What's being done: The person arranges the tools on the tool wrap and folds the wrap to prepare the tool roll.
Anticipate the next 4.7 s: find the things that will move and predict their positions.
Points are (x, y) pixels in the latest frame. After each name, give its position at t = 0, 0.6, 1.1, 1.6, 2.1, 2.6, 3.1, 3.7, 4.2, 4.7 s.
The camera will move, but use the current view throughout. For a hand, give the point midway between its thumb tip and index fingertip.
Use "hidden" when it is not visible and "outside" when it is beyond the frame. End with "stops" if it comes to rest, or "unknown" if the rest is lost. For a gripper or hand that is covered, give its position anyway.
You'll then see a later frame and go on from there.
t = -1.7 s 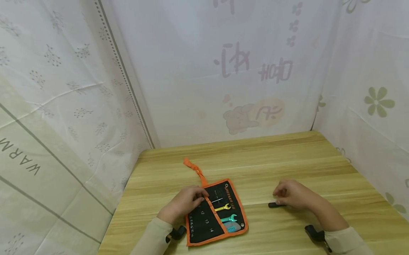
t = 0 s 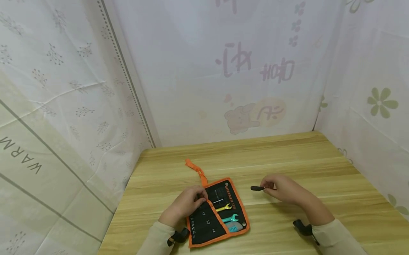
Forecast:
small black-handled screwdriver: (262, 188) (246, 185) (234, 185) (225, 187) (220, 189) (217, 193) (215, 197) hidden hidden (220, 197)
right hand: (258, 191) (242, 187) (230, 188) (220, 189) (216, 191) (212, 194) (210, 197) (210, 202) (210, 203) (223, 196)

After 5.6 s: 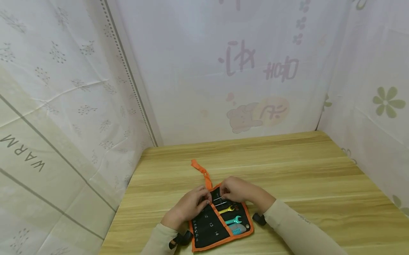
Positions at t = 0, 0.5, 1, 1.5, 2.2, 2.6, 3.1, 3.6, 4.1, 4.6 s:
black tool wrap with orange trim: (220, 217) (221, 216) (221, 217) (221, 217) (221, 216) (220, 217) (220, 215) (225, 203) (228, 195) (227, 195)
left hand: (206, 203) (206, 204) (206, 204) (207, 203) (204, 208) (202, 215) (205, 226) (209, 214) (212, 205) unknown
right hand: (218, 200) (213, 201) (212, 202) (212, 203) (221, 203) (229, 207) (234, 219) (239, 212) (241, 204) (241, 204)

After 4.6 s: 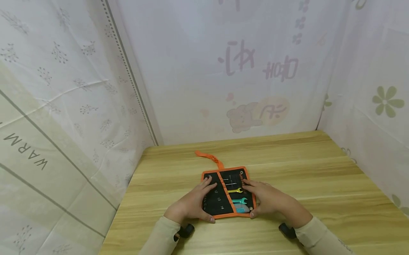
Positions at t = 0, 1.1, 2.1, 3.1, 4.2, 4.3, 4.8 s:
right hand: (240, 202) (241, 213) (242, 207) (243, 204) (243, 206) (243, 205) (242, 201)

